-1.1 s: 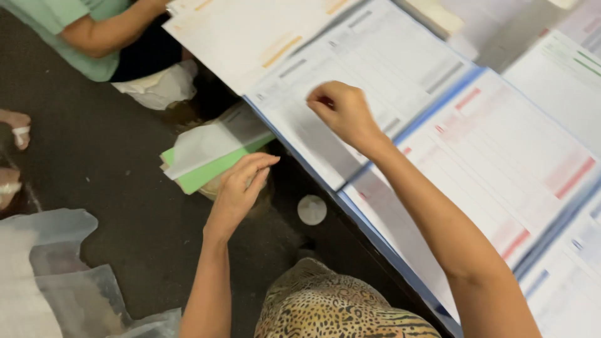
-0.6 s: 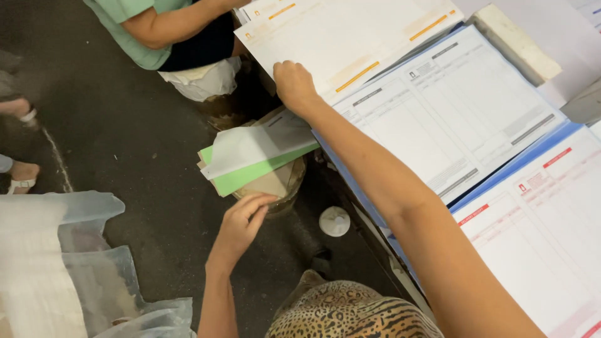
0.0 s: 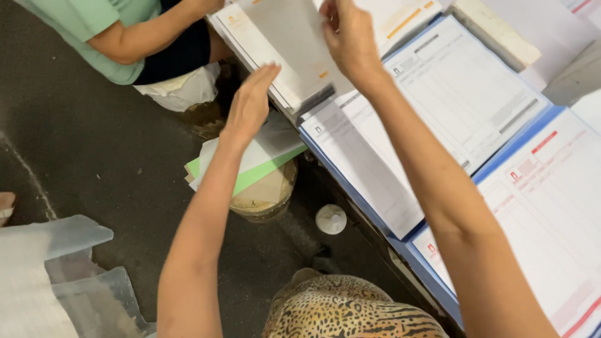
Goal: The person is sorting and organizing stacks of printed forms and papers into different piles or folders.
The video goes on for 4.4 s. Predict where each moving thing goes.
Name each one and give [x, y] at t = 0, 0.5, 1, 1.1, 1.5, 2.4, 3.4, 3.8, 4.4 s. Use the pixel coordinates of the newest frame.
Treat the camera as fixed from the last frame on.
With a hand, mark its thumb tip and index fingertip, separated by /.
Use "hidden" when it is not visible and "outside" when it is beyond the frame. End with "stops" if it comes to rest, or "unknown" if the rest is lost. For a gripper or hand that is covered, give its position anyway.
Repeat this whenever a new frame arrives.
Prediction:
set of printed forms with orange-marked top sheet: [385, 23] [452, 116] [461, 128] [465, 126] outside [599, 252] outside outside outside
set of printed forms with orange-marked top sheet: [277, 47] [308, 35] [334, 38] [338, 41] [409, 99] [518, 146] [574, 237] outside outside
left hand: [260, 86]/[274, 67] [265, 67]/[269, 60] [315, 55]/[324, 30] [334, 81]/[355, 80] [361, 182]/[374, 178] [487, 205]/[525, 203] [500, 311]/[501, 302] [554, 282]/[552, 251] outside
right hand: [325, 26]/[323, 18] [371, 197]/[378, 186] [414, 168]/[418, 169] [458, 160]/[462, 146] [561, 312]/[559, 287] [537, 316]/[532, 311] outside outside outside

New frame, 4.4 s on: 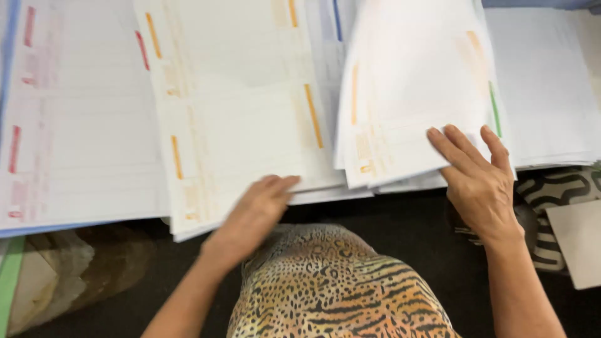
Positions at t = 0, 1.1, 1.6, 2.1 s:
set of printed forms with orange-marked top sheet: [418, 94] [353, 38] [252, 88] hidden
set of printed forms with orange-marked top sheet: [239, 111] [206, 120] [138, 57] hidden
left hand: [279, 206]/[288, 196] [243, 208]/[247, 183] [324, 202]/[332, 184] [363, 186]/[363, 186]
right hand: [440, 162]/[441, 162] [300, 110]/[293, 100] [291, 126]/[278, 107] unknown

